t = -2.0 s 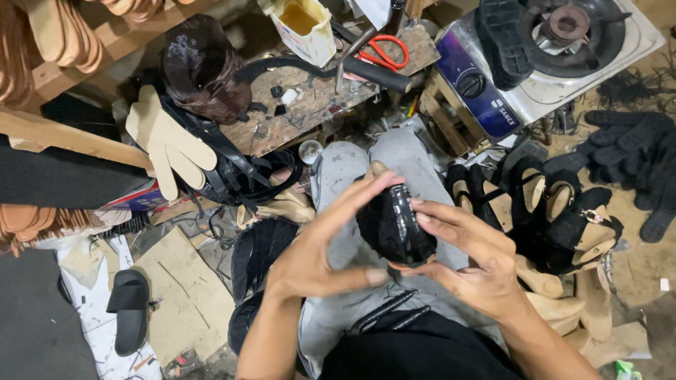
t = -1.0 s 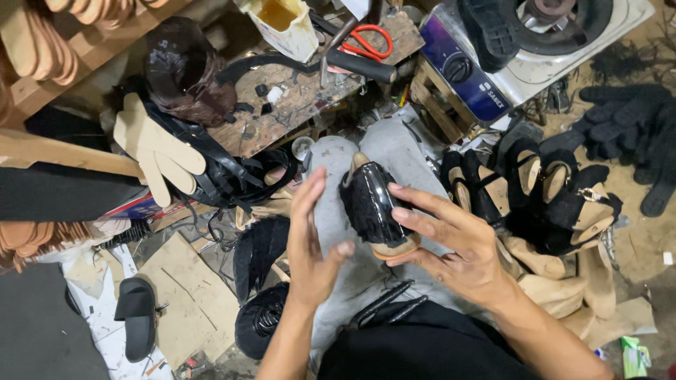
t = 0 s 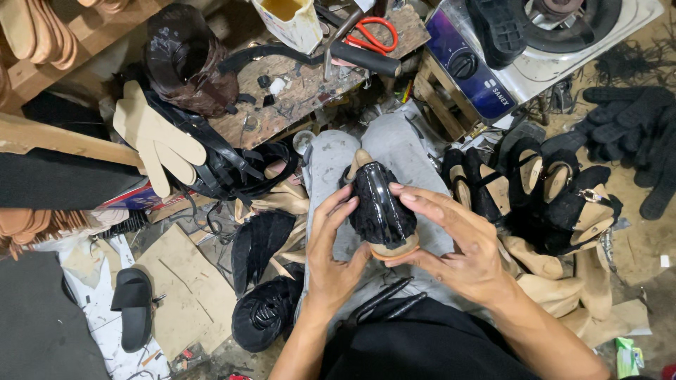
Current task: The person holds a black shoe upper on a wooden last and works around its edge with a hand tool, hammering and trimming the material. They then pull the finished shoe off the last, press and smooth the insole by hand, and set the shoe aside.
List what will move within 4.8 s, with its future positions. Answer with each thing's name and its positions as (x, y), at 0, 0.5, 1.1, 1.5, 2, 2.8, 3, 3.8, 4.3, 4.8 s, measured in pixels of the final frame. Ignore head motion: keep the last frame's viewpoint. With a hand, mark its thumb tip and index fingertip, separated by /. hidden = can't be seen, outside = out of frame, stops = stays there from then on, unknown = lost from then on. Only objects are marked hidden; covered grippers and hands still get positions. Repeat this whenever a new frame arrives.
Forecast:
black shoe upper on wooden last: (381, 208) (383, 207) (384, 207) (384, 206) (384, 205) (391, 197) (391, 188) (365, 184) (370, 221) (369, 213)
left hand: (372, 246)/(357, 200) (371, 242)/(357, 199) (371, 242)/(357, 199) (373, 240)/(359, 199) (371, 240)/(358, 198) (395, 245)/(353, 193) (361, 239)/(362, 226) (356, 199)/(331, 153) (313, 198)/(304, 152) (315, 202)/(306, 168)
right hand: (396, 257)/(406, 195) (396, 257)/(407, 194) (395, 261)/(405, 194) (395, 258)/(406, 195) (392, 259)/(403, 194) (409, 249)/(422, 189) (415, 245)/(420, 194) (415, 267)/(427, 207) (446, 222)/(401, 227) (438, 204)/(399, 211)

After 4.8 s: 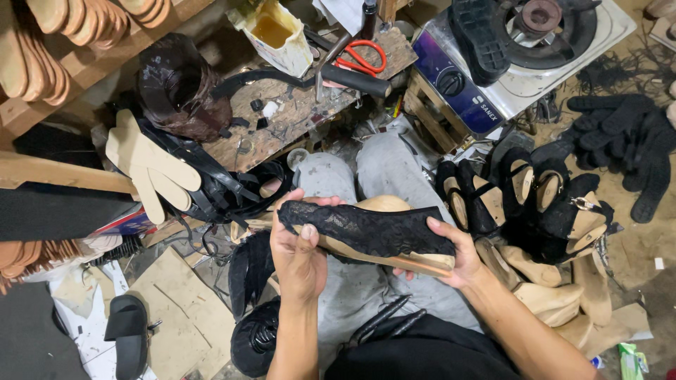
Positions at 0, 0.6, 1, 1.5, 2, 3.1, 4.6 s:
black shoe upper on wooden last: (367, 233) (370, 234) (370, 232) (388, 185) (371, 202) (390, 240) (382, 240)
left hand: (312, 228)/(301, 193) (316, 228)/(304, 193) (314, 227)/(300, 189) (374, 214)/(348, 171) (351, 213)/(360, 197) (403, 287)/(370, 215) (329, 256)/(353, 230)
right hand: (434, 220)/(396, 228) (434, 222)/(396, 231) (436, 220)/(396, 228) (435, 228)/(425, 201) (399, 280)/(401, 204) (401, 282)/(388, 201) (419, 288)/(424, 206)

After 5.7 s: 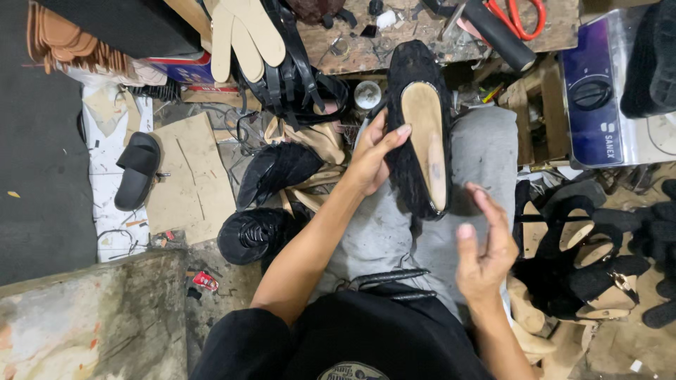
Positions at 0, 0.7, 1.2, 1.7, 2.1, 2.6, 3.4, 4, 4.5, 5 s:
black shoe upper on wooden last: (419, 132) (420, 180) (420, 207) (426, 212) (400, 179) (393, 184) (434, 214) (434, 218) (425, 223) (437, 228)
left hand: (405, 131)/(408, 103) (425, 172)/(412, 122) (423, 208)/(407, 156) (427, 212)/(417, 159) (389, 170)/(375, 128) (366, 156)/(364, 127) (425, 210)/(416, 167) (398, 183)/(396, 189) (438, 203)/(434, 150) (448, 210)/(449, 156)
right hand: (457, 222)/(477, 189) (450, 228)/(450, 206) (450, 215)/(456, 201) (465, 208)/(470, 202) (437, 240)/(433, 228) (448, 235)/(439, 213) (456, 201)/(477, 179) (482, 198)/(481, 200) (481, 205)/(480, 206) (464, 199)/(483, 174)

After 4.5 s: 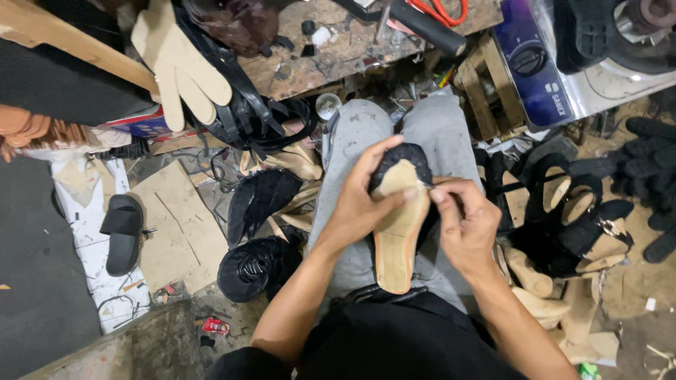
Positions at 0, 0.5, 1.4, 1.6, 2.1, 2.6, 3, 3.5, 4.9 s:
black shoe upper on wooden last: (400, 218) (410, 222) (419, 225) (422, 224) (424, 225) (425, 227) (429, 229) (418, 228) (426, 227)
left hand: (406, 197)/(390, 148) (416, 203)/(404, 150) (431, 213)/(416, 161) (430, 212)/(415, 162) (433, 214)/(418, 174) (434, 214)/(421, 172) (443, 220)/(433, 185) (429, 214)/(421, 176) (435, 226)/(431, 186)
right hand: (450, 189)/(450, 190) (427, 189)/(437, 161) (423, 141)/(425, 140) (428, 177)/(420, 157) (404, 182)/(396, 166) (389, 166)/(396, 158) (397, 184)/(401, 175) (376, 177)/(388, 165) (447, 200)/(452, 143)

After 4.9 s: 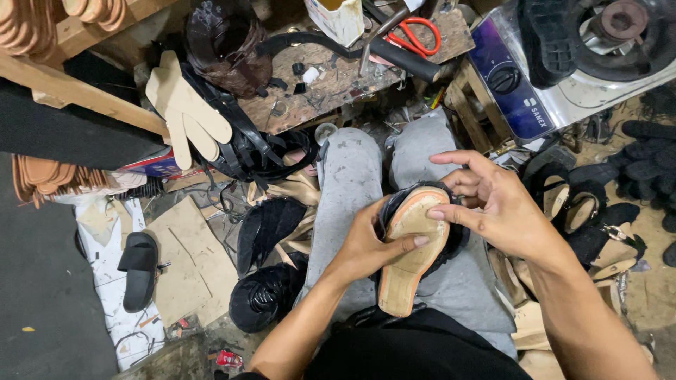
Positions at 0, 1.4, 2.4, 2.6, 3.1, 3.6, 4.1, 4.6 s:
black shoe upper on wooden last: (417, 243) (403, 170) (375, 171) (378, 173) (377, 180) (395, 179) (425, 172) (423, 171)
left hand: (426, 241)/(420, 203) (337, 197)/(319, 153) (284, 202)/(284, 178) (296, 200)/(301, 177) (301, 210)/(304, 187) (323, 213)/(323, 187) (368, 220)/(358, 193) (365, 214)/(352, 192)
right hand: (433, 216)/(433, 162) (479, 163)/(488, 165) (480, 154)/(481, 158) (468, 159)/(473, 160) (459, 159)/(465, 161) (478, 152)/(471, 149) (507, 144)/(503, 148) (509, 141)/(509, 149)

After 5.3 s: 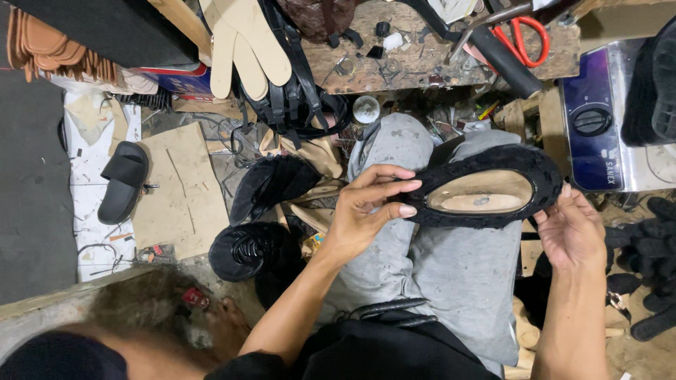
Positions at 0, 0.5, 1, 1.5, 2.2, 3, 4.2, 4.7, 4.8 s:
black shoe upper on wooden last: (482, 188) (486, 192) (481, 194) (463, 192) (462, 192) (488, 195) stops
left hand: (411, 214)/(417, 184) (415, 218)/(423, 188) (422, 238)/(424, 196) (378, 213)/(390, 188) (390, 217)/(397, 187) (445, 239)/(445, 202) (426, 228)/(425, 198) (425, 228)/(425, 193) (425, 228)/(425, 192)
right hand: (566, 186)/(557, 186) (565, 187)/(559, 190) (550, 181)/(543, 178) (553, 191)/(547, 190) (543, 187)/(539, 185) (549, 183)/(539, 171) (564, 188)/(560, 190) stops

